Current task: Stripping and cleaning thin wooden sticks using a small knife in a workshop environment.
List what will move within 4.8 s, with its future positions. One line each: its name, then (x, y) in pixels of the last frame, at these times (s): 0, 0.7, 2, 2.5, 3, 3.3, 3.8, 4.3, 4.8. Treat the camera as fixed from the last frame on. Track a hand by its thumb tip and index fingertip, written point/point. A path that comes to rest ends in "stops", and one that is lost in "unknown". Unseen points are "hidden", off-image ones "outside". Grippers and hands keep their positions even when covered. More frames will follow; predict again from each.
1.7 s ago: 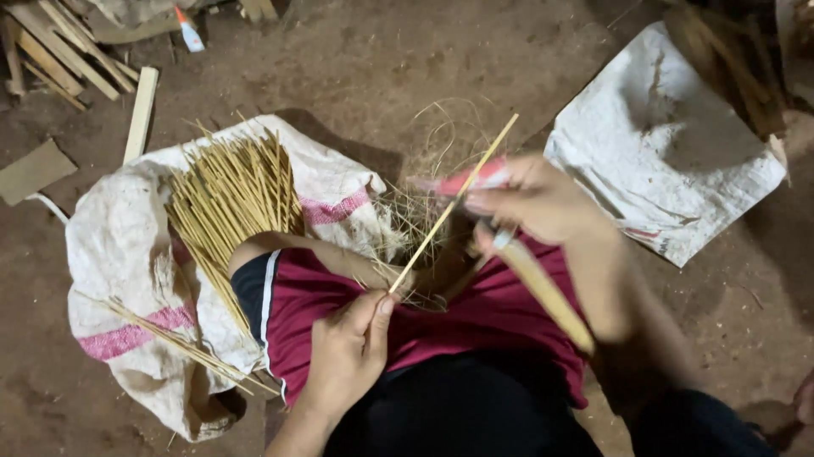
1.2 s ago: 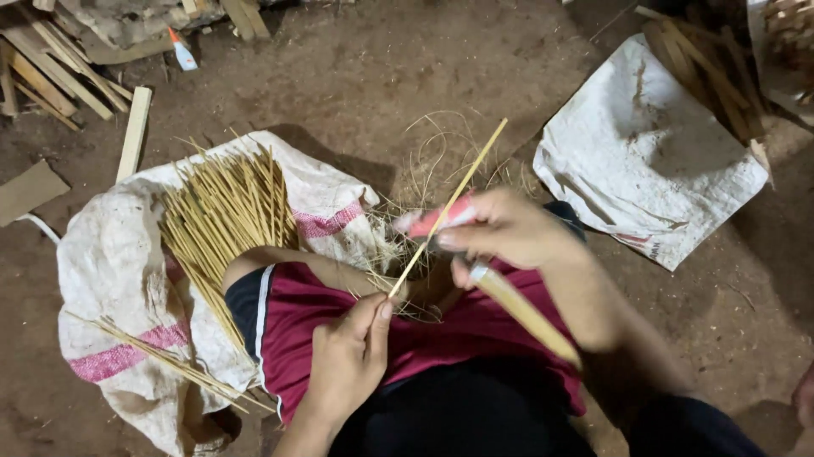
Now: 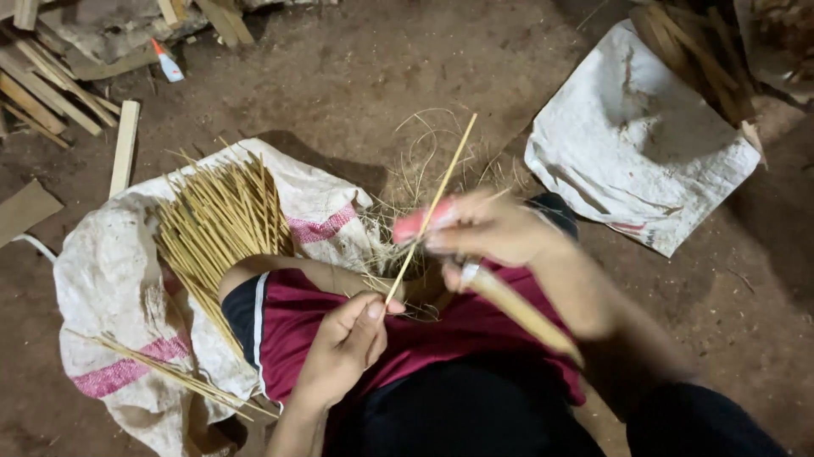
small knife with long wooden handle: (502, 296) (502, 292) (504, 296) (505, 291) (528, 261) (505, 291) (528, 253) (564, 233) (551, 236)
thin wooden stick: (430, 211) (292, 257) (468, 163) (472, 170) (464, 181) (463, 180) (450, 187) (434, 223) (431, 220)
left hand: (380, 307)/(404, 311) (358, 227)/(353, 214) (393, 271)/(394, 264) (390, 280)/(386, 263) (376, 293)/(374, 270) (399, 280)/(393, 264) (390, 287)/(396, 279) (370, 308)/(376, 301) (366, 306)/(363, 299)
right hand: (439, 247)/(404, 227) (448, 207)/(428, 200) (440, 237)/(413, 218) (446, 234)/(418, 219) (477, 189)/(456, 184) (445, 238)/(418, 224) (472, 178)/(448, 164) (517, 139)/(491, 126) (506, 147)/(480, 130)

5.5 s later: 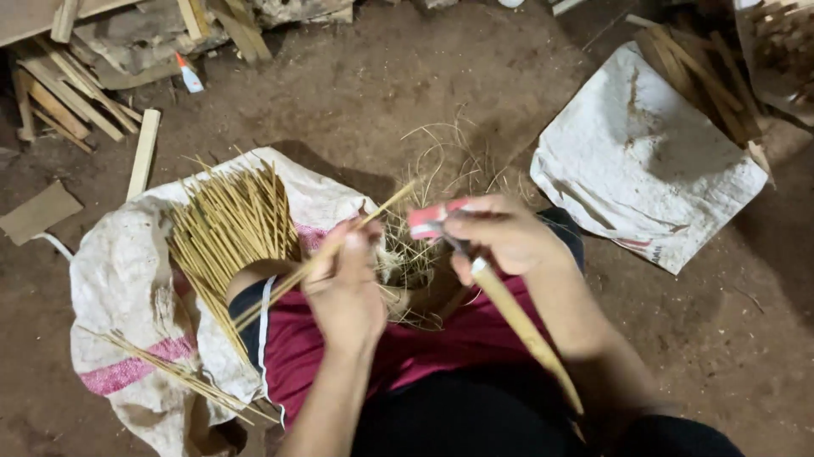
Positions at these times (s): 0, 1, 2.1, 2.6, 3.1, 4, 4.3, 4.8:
small knife with long wooden handle: (509, 306) (555, 250) (532, 256) (391, 290) (251, 348) (224, 325) (260, 320) (346, 291)
thin wooden stick: (324, 258) (450, 213) (431, 227) (242, 244) (98, 397) hidden hidden hidden
left hand: (360, 235)/(356, 216) (374, 299)/(367, 289) (364, 318)/(365, 310) (266, 337)/(273, 331) (165, 422)/(172, 422) (229, 330)/(208, 337) (207, 334)/(200, 336) (247, 295)/(242, 288)
right hand: (448, 220)/(440, 219) (509, 164)/(488, 153) (481, 176)/(458, 163) (306, 226)/(299, 222) (115, 342)/(130, 333) (124, 298)/(147, 297) (158, 286)/(172, 285) (262, 233)/(265, 231)

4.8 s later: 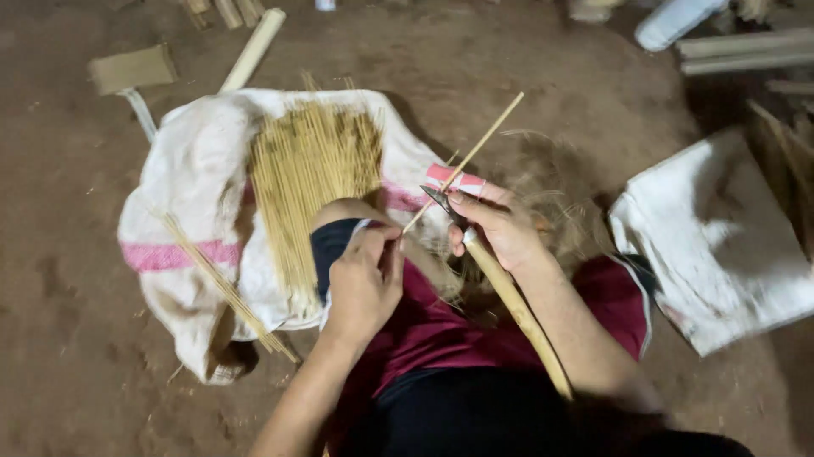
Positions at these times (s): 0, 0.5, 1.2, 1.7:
small knife with long wooden handle: (502, 286) (666, 362) (693, 378) (716, 385)
thin wooden stick: (459, 169) (683, 236) (690, 256) (666, 244)
left hand: (401, 245)/(398, 236) (560, 291)/(561, 276) (577, 312)/(580, 297) (560, 315)/(570, 314)
right hand: (448, 195)/(444, 193) (634, 287)/(617, 257) (659, 310)/(641, 281) (670, 294)/(665, 265)

